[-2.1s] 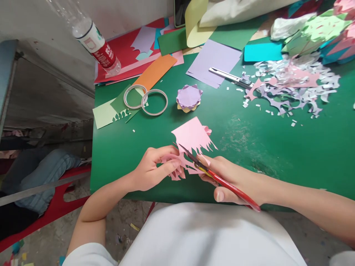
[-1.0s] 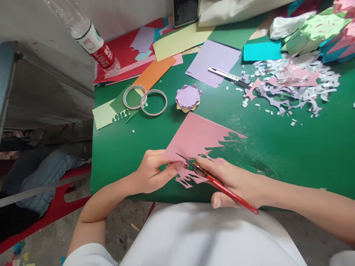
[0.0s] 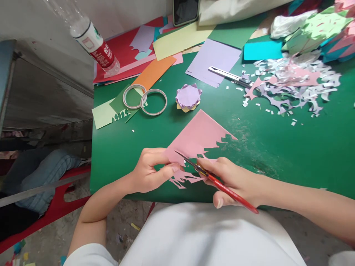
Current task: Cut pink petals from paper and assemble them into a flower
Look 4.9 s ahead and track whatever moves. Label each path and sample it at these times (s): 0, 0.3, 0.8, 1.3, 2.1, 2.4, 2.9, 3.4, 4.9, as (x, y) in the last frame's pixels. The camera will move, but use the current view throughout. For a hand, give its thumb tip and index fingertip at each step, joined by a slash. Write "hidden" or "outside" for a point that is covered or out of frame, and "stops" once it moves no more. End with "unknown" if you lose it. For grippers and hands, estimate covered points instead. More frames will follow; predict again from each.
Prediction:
pink paper sheet: (195, 140) (196, 142) (195, 151) (189, 153) (182, 151) (185, 148) (183, 153) (184, 155) (188, 148)
left hand: (180, 164)/(180, 174) (178, 163)/(178, 174) (174, 162)/(176, 176) (171, 161)/(168, 177) (168, 157)/(162, 170) (171, 157)/(164, 172) (175, 163)/(168, 176) (175, 163)/(165, 176) (175, 166)/(176, 175)
right hand: (214, 208)/(209, 180) (214, 207)/(210, 181) (214, 208)/(208, 181) (214, 207)/(208, 180) (210, 208)/(214, 179) (218, 212)/(213, 178) (222, 217)/(211, 179) (219, 215)/(211, 179) (204, 209)/(209, 179)

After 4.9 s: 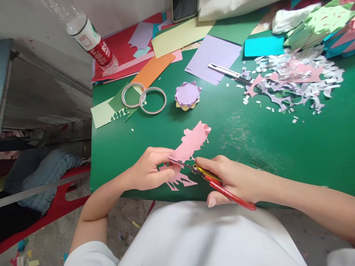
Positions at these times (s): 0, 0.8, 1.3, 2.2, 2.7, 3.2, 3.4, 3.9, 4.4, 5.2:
pink paper sheet: (187, 147) (188, 148) (190, 151) (190, 149) (184, 153) (182, 151) (176, 149) (171, 146) stops
left hand: (174, 165)/(175, 174) (182, 166)/(182, 174) (184, 168)/(182, 176) (177, 159)/(176, 171) (175, 158)/(167, 171) (174, 157)/(164, 170) (174, 158)/(163, 171) (174, 158)/(167, 171) (176, 158)/(168, 171) (176, 155)/(170, 168)
right hand: (204, 207)/(209, 178) (196, 202)/(208, 179) (191, 192)/(209, 179) (193, 188)/(210, 177) (193, 184)/(211, 177) (193, 181)/(213, 176) (193, 181)/(213, 177) (204, 197)/(212, 179) (204, 200)/(212, 180) (210, 194)/(212, 180)

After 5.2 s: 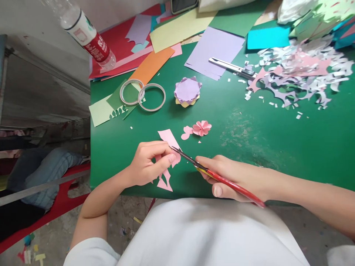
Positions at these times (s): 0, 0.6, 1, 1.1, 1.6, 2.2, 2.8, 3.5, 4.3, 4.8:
red and yellow scissors: (211, 173) (210, 172) (211, 173) (210, 172) (213, 160) (214, 165) (218, 158) (213, 157) (207, 166) (206, 168)
pink paper sheet: (170, 142) (173, 139) (173, 138) (173, 138) (177, 133) stops
jagged pink paper offcut: hidden hidden hidden hidden (178, 178) (183, 175) (186, 169) (178, 159) (175, 169) (179, 171)
left hand: (175, 153)/(169, 167) (176, 156)/(171, 167) (176, 153)/(173, 164) (177, 152)/(176, 162) (188, 165)/(188, 167) (183, 161)/(186, 168) (185, 158)/(186, 168) (178, 149)/(174, 154) (175, 156)/(176, 158) (183, 163)/(182, 160)
right hand: (210, 193)/(212, 177) (205, 193)/(210, 180) (209, 194)/(212, 178) (209, 192)/(212, 176) (193, 168)/(199, 168) (194, 166)/(205, 172) (194, 161)/(207, 167) (202, 175)/(212, 163) (193, 187)/(210, 164) (192, 185)/(210, 166)

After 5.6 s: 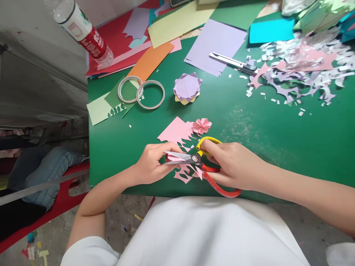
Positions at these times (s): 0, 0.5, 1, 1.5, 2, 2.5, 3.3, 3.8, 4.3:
red and yellow scissors: (204, 163) (205, 163) (206, 162) (206, 161) (205, 161) (204, 159) (202, 158) (200, 157) (209, 152)
jagged pink paper offcut: (185, 171) (184, 169) (180, 163) (178, 164) (176, 165) (174, 163) (164, 138) (156, 142) (157, 137)
small pink paper petal: hidden hidden hidden hidden hidden hidden (174, 148) (172, 145) (169, 136)
left hand: (185, 159)/(182, 160) (178, 157)/(182, 161) (180, 155)/(184, 157) (181, 154)/(183, 157) (179, 154)/(182, 155) (175, 150)/(180, 152) (161, 134)/(172, 132) (172, 140)/(171, 147) (167, 134)/(168, 141)
right hand: (198, 165)/(207, 159) (194, 166)/(209, 159) (193, 167)/(209, 158) (192, 168)/(210, 159) (194, 169)/(213, 160) (194, 162)/(214, 159) (194, 162)/(211, 159) (193, 160)/(207, 157) (197, 160)/(220, 156)

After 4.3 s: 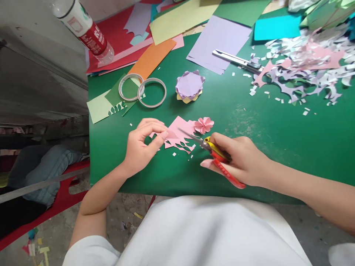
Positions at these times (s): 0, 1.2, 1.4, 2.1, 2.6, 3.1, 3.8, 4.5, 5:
red and yellow scissors: (212, 151) (213, 154) (212, 154) (212, 153) (209, 153) (208, 153) (211, 158) (211, 166) (210, 166)
small pink paper petal: (171, 134) (194, 159) (194, 159) (193, 154) (192, 154) (190, 154) (173, 142) (179, 146) (179, 147)
left hand: (169, 133)/(170, 140) (193, 159)/(193, 158) (192, 158)/(190, 158) (191, 159)/(196, 151) (191, 158)/(191, 152) (193, 159)/(191, 158) (179, 145)/(173, 146) (182, 150)/(184, 151) (181, 151)/(184, 155)
right hand: (199, 159)/(223, 155) (192, 167)/(207, 164) (192, 168)/(208, 164) (193, 162)/(209, 163) (192, 164)/(209, 163) (191, 165)/(207, 163) (200, 186)/(211, 165) (198, 191)/(212, 171) (195, 185)/(211, 171)

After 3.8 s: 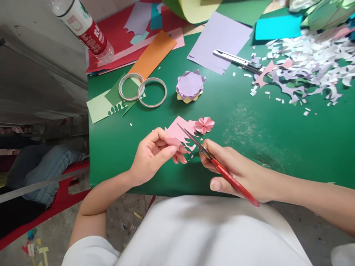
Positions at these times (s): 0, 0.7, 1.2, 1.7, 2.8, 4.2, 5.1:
red and yellow scissors: (212, 158) (212, 167) stops
small pink paper petal: (174, 142) (180, 146) (180, 148) (179, 148) (177, 149) (178, 152) (175, 148)
left hand: (180, 145)/(174, 146) (183, 150)/(185, 151) (182, 151)/(184, 155) (179, 150)/(182, 157) (177, 151)/(179, 159) (184, 153)/(180, 160) (179, 146)/(178, 154)
right hand: (201, 187)/(212, 165) (199, 192)/(213, 171) (196, 186)/(212, 171) (197, 186)/(214, 172) (197, 184)/(216, 171) (193, 184)/(215, 171) (195, 178)/(216, 169)

